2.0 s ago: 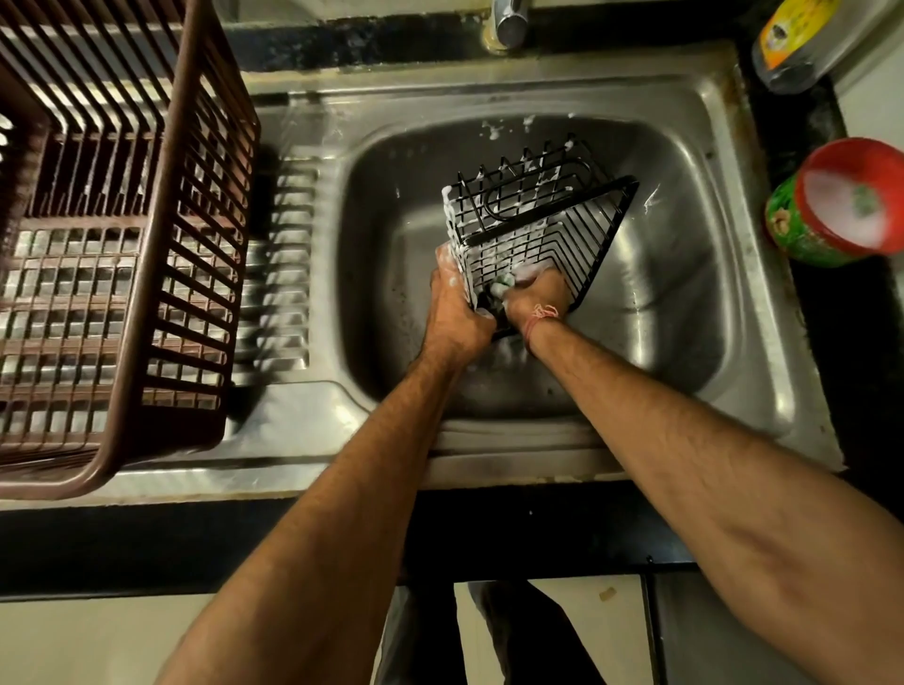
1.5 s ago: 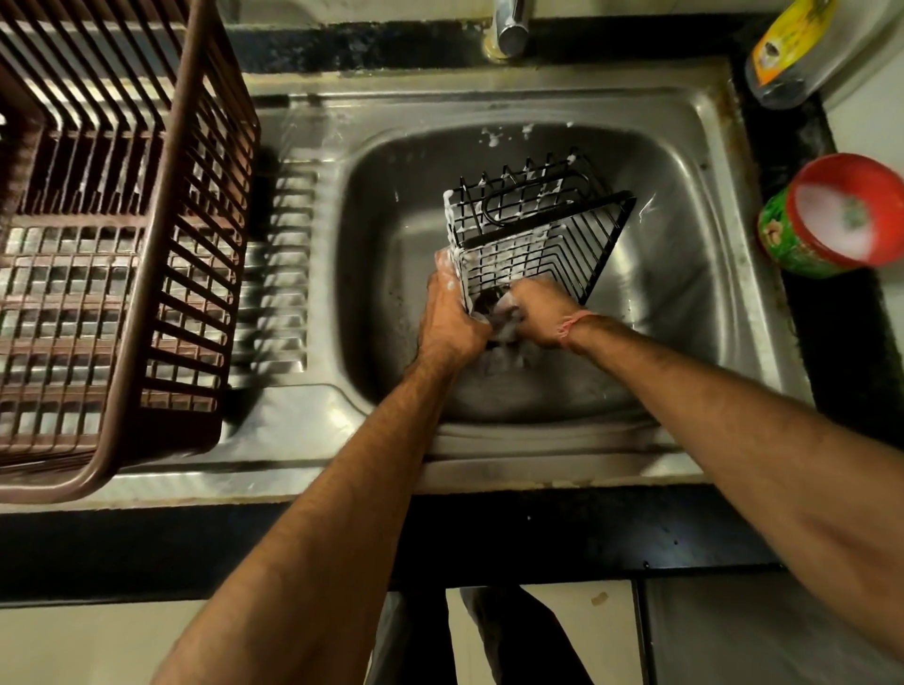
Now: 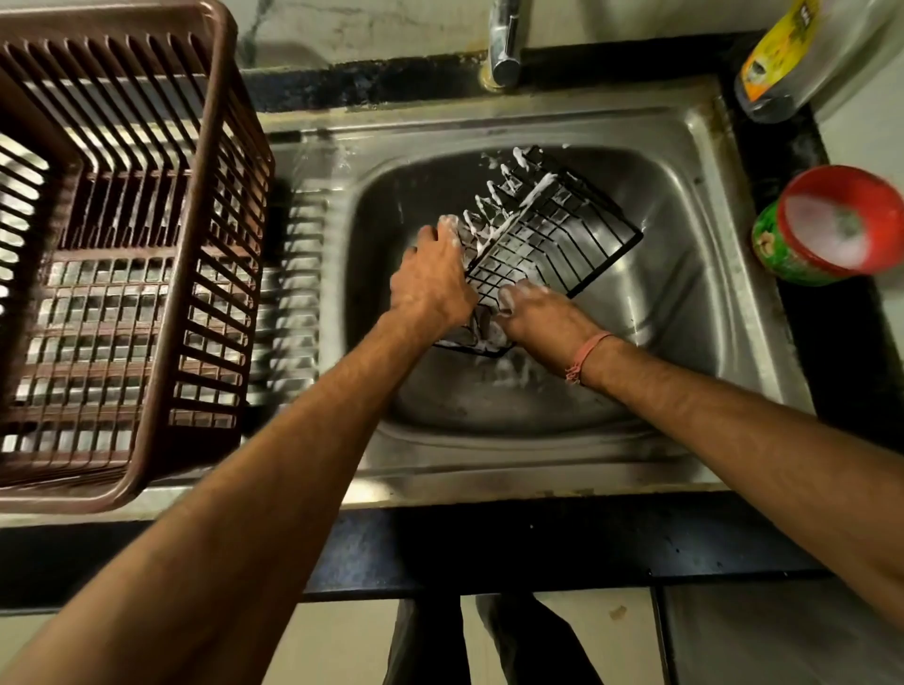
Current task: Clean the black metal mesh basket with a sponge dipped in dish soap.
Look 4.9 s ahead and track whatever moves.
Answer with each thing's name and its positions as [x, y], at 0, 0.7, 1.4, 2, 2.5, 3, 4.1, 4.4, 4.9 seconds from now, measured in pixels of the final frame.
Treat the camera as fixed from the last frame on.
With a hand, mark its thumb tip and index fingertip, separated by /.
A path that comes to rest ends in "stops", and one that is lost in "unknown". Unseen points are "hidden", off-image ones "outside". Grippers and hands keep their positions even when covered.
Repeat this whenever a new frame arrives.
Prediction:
black metal mesh basket: [530, 251] [524, 274] [527, 287] [532, 281] stops
soapy green sponge: [496, 314] [526, 299] [518, 315] [480, 313] [466, 336] [489, 316] [491, 311] [498, 316] [549, 298]
left hand: [462, 291]/[447, 219] [484, 281]/[484, 211] [497, 255]/[485, 257] [463, 227]/[480, 256] [461, 225]/[473, 256] [461, 225]/[473, 253] [464, 224]/[475, 255] [462, 224]/[473, 257] [462, 226]/[468, 260]
right hand: [503, 322]/[501, 306] [554, 300]/[527, 285] [527, 303]/[522, 298] [474, 307]/[481, 299] [454, 343]/[465, 347] [498, 313]/[494, 332] [485, 315]/[496, 311] [499, 302]/[509, 290] [548, 283]/[565, 290]

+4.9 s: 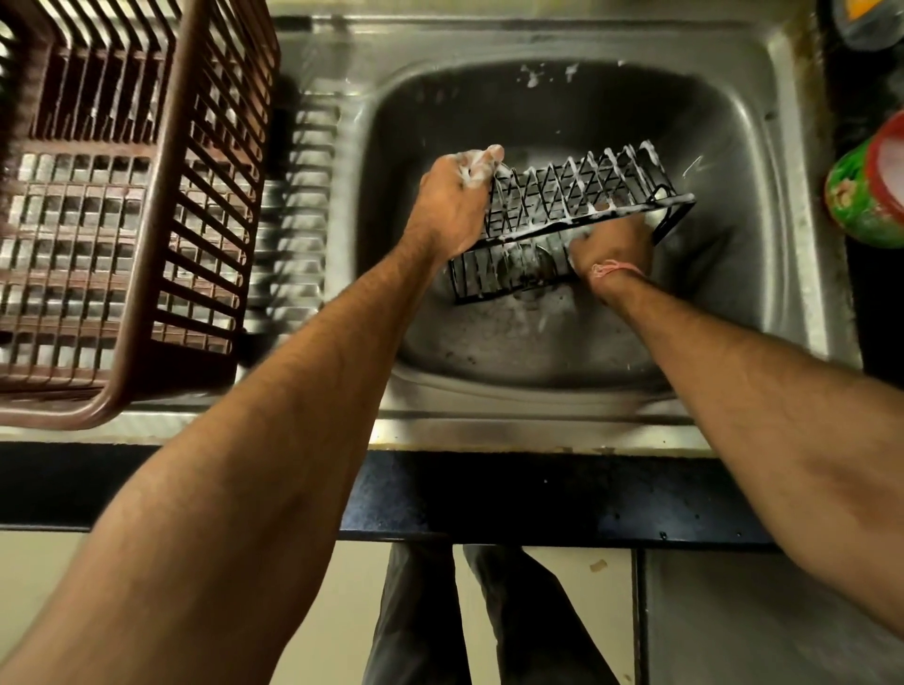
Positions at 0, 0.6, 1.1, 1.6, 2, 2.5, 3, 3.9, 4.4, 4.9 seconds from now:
soapy green sponge: [576, 246] [588, 242] [577, 245] [572, 251] [570, 253] [587, 246] [572, 250] [578, 249] [539, 262] [502, 275]
right hand: [578, 229]/[595, 238] [589, 238]/[599, 245] [589, 245]/[592, 239] [576, 251]/[576, 243] [584, 262]/[574, 259] [597, 255]/[592, 245] [578, 247]/[580, 251] [586, 263]/[579, 255] unknown

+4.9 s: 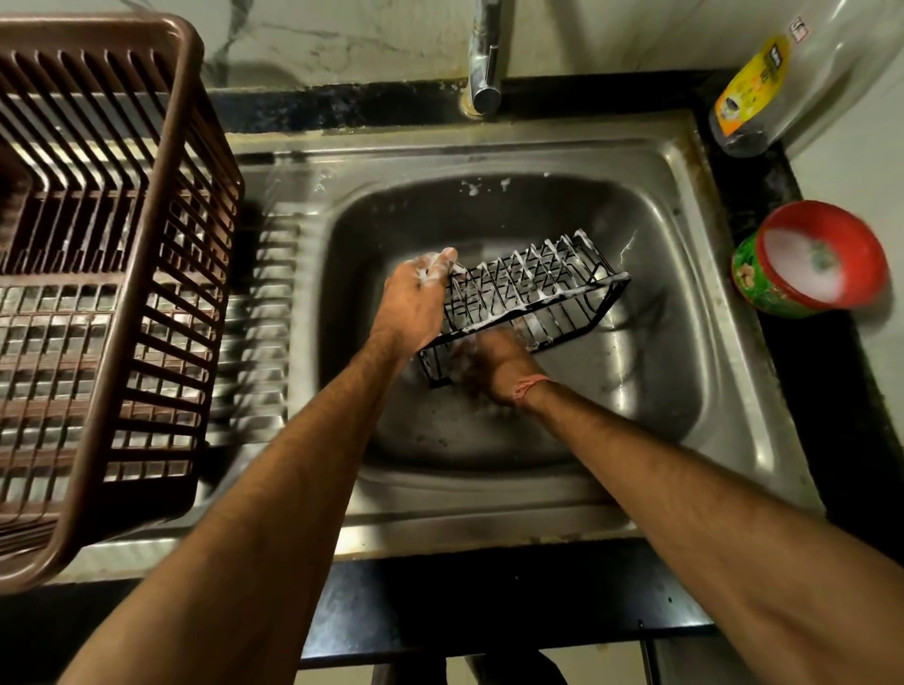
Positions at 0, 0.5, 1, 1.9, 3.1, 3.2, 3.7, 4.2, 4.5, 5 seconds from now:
black metal mesh basket: [520, 305] [517, 305] [514, 305] [471, 253] [479, 252] [480, 254] [478, 255] [480, 251] [486, 251] [503, 259]
soapy green sponge: [465, 356] [548, 326] [530, 320] [495, 309] [448, 318] [455, 310] [450, 313] [471, 310] [474, 322] [479, 320]
left hand: [447, 247]/[448, 290] [449, 250]/[451, 290] [472, 355]/[435, 290] [556, 230]/[483, 136] [568, 195]/[489, 146] [566, 200]/[486, 149] [561, 201]/[484, 144] [505, 234]/[458, 146] [459, 297]/[431, 228] [467, 257]/[443, 179]
right hand: [474, 363]/[467, 343] [557, 333]/[556, 326] [553, 335]/[545, 321] [506, 315]/[487, 313] [452, 322]/[443, 321] [480, 308]/[458, 301] [467, 323]/[447, 318] [499, 328]/[476, 300] [498, 331]/[473, 313] [485, 332]/[472, 327]

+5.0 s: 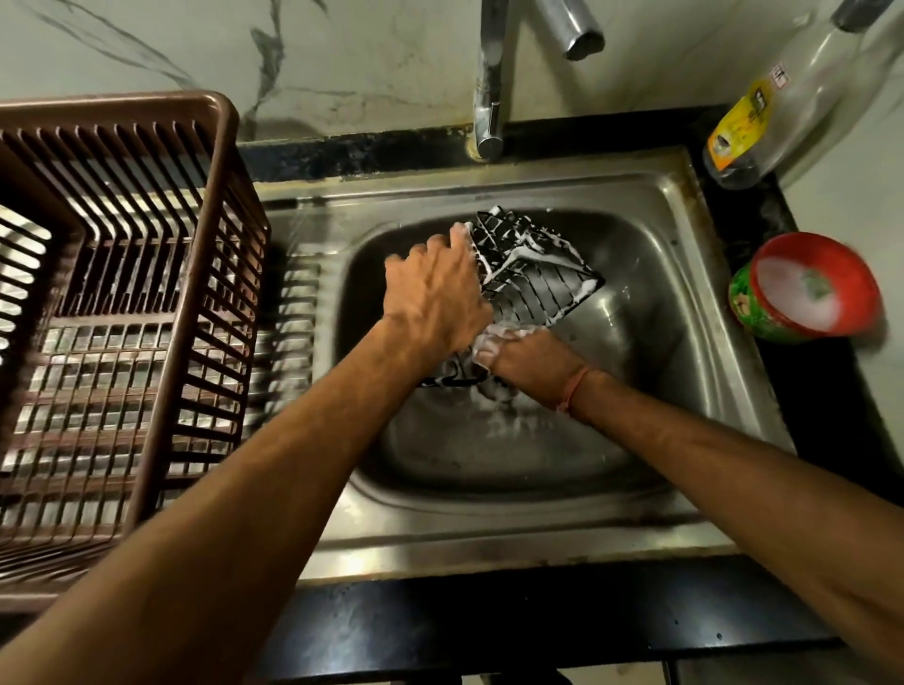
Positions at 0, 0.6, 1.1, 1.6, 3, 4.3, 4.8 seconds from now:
black metal mesh basket: [508, 292] [543, 302] [536, 309] [539, 311] [542, 315] [534, 326] [533, 326]
soapy green sponge: [489, 347] [532, 330] [563, 317] [561, 321] hidden [554, 306] [565, 297]
left hand: [475, 292]/[452, 221] [524, 345]/[515, 245] [490, 343]/[505, 252] [493, 346]/[506, 255] [491, 347]/[505, 257] [482, 336]/[474, 290] [447, 315]/[464, 312]
right hand: [494, 359]/[481, 354] [542, 362]/[511, 344] [566, 314]/[578, 308] [570, 319]/[578, 310] [583, 322]/[574, 313] [548, 321]/[549, 301] [559, 312]/[560, 287]

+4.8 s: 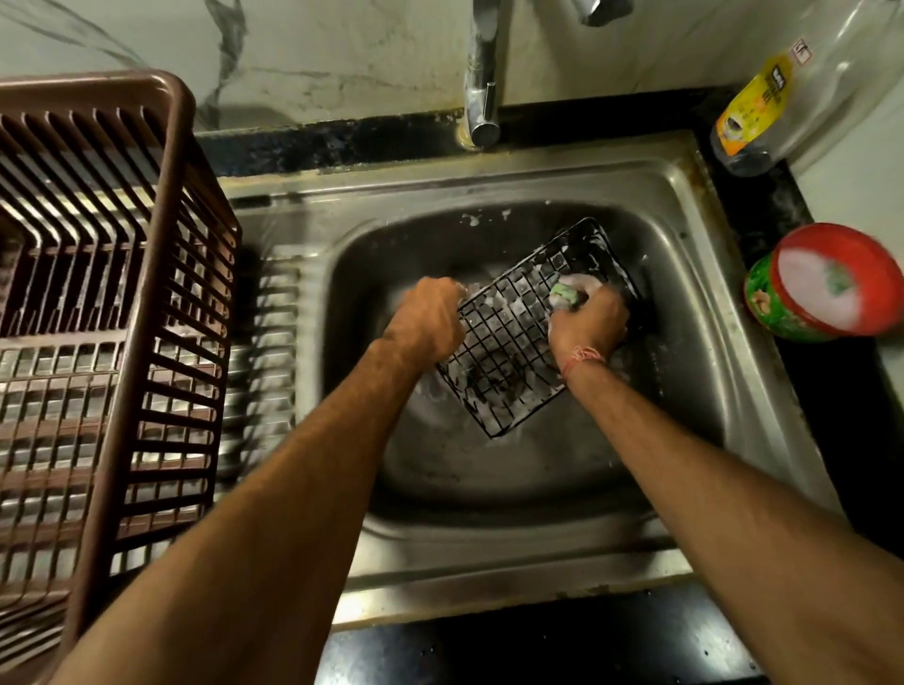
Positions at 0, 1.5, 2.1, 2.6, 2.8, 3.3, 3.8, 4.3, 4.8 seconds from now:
black metal mesh basket: [534, 328] [521, 347] stops
soapy green sponge: [565, 295] [461, 373] [485, 351] [505, 349] [513, 348] [533, 345] [483, 349] [518, 314] [557, 277]
left hand: [441, 319]/[459, 315] [445, 351]/[449, 305] [430, 347]/[447, 297] [431, 347]/[447, 301] [434, 348]/[449, 299] [432, 348]/[449, 302] [436, 347]/[450, 305] [454, 345]/[452, 309] [433, 347]/[449, 299]
right hand: [559, 311]/[560, 284] [461, 391]/[460, 379] [488, 368]/[480, 360] [554, 335]/[551, 327] [560, 325]/[555, 315] [532, 352]/[533, 344] [490, 351]/[482, 349] [475, 358]/[464, 357] [578, 301]/[554, 290]

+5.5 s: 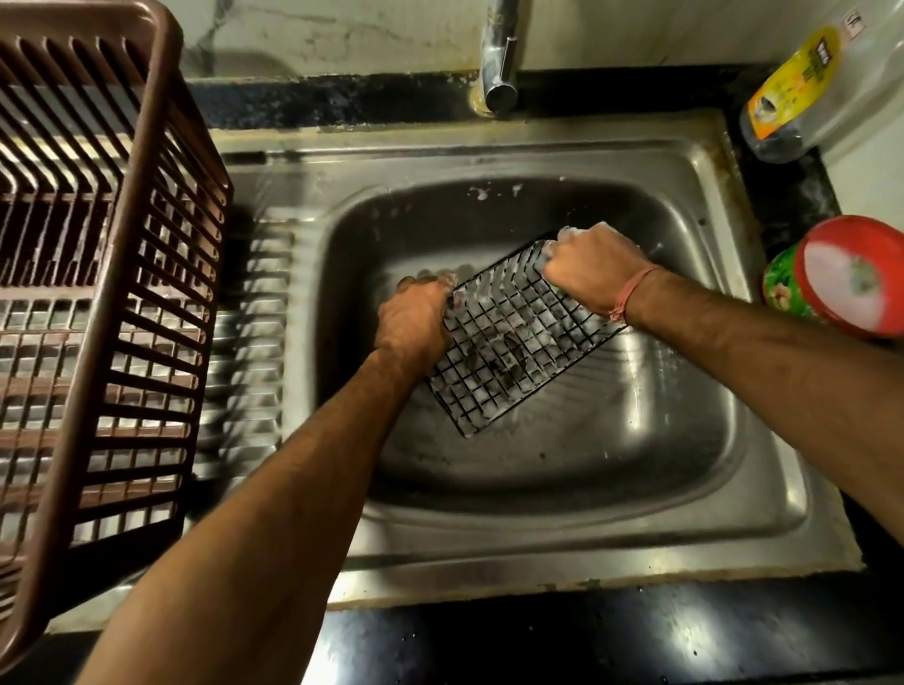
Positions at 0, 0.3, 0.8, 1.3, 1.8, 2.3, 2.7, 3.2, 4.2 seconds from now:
black metal mesh basket: [523, 332] [525, 331] [524, 334] [522, 335] [523, 338] [524, 346] [535, 345] [528, 352] [539, 368]
soapy green sponge: [558, 247] [572, 287] [537, 235] [544, 236] [538, 236] [518, 270] [454, 297] [499, 262] [497, 255]
left hand: [435, 331]/[451, 273] [436, 331]/[451, 276] [438, 330]/[452, 272] [437, 327]/[454, 277] [435, 327]/[454, 281] [438, 320]/[451, 297] [448, 306]/[422, 272] [430, 347]/[421, 340] [449, 332]/[449, 328]
right hand: [566, 269]/[563, 270] [595, 286]/[575, 275] [548, 251]/[520, 234] [564, 254]/[535, 238] [566, 264]/[533, 245] [506, 264]/[521, 266] [448, 301]/[454, 292] [499, 270]/[510, 268] [502, 262]/[494, 249]

